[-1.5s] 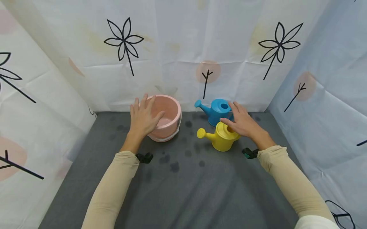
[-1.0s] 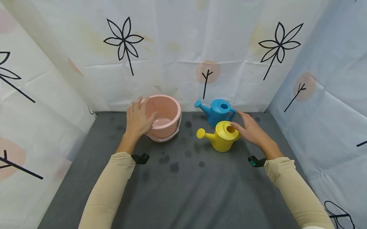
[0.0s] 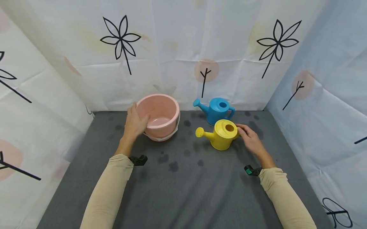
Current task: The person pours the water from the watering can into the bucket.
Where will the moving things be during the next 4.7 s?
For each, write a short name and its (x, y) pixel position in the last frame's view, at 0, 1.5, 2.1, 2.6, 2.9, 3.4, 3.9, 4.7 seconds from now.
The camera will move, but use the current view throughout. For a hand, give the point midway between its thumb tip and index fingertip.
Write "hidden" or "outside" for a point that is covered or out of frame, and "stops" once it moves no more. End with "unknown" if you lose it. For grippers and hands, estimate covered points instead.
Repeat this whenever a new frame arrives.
yellow watering can: (222, 135) (220, 134) (220, 133) (218, 126) (214, 121) (206, 117) (201, 114) (197, 113)
right hand: (237, 127) (232, 126) (232, 126) (232, 118) (228, 112) (220, 108) (213, 104) (208, 103)

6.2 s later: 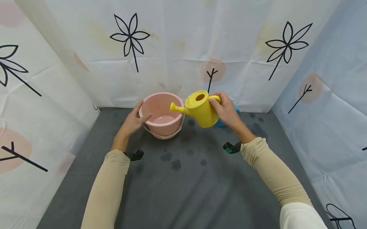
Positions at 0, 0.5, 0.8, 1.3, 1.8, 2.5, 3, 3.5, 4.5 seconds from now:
yellow watering can: (202, 109) (202, 109) (201, 108) (200, 107) (200, 105) (199, 104) stops
right hand: (210, 98) (210, 97) (209, 95) (206, 94) (205, 91) (204, 90) (203, 89) stops

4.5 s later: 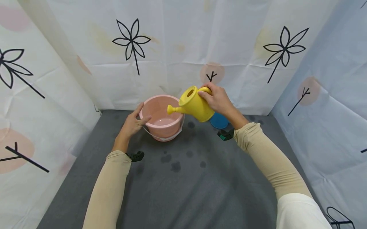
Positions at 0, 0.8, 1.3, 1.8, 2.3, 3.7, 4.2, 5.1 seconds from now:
right hand: (199, 91) (198, 90) (197, 90) (197, 90) (196, 89) (194, 88) stops

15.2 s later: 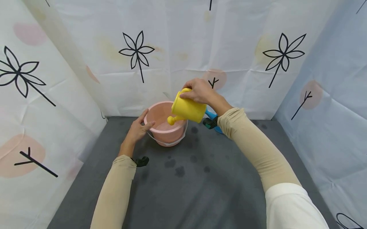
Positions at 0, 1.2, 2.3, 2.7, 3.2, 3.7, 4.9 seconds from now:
yellow watering can: (189, 106) (189, 106) (189, 106) (187, 105) (187, 103) (185, 100) (185, 99)
right hand: (180, 93) (180, 93) (178, 94) (177, 94) (177, 90) (172, 88) (170, 85)

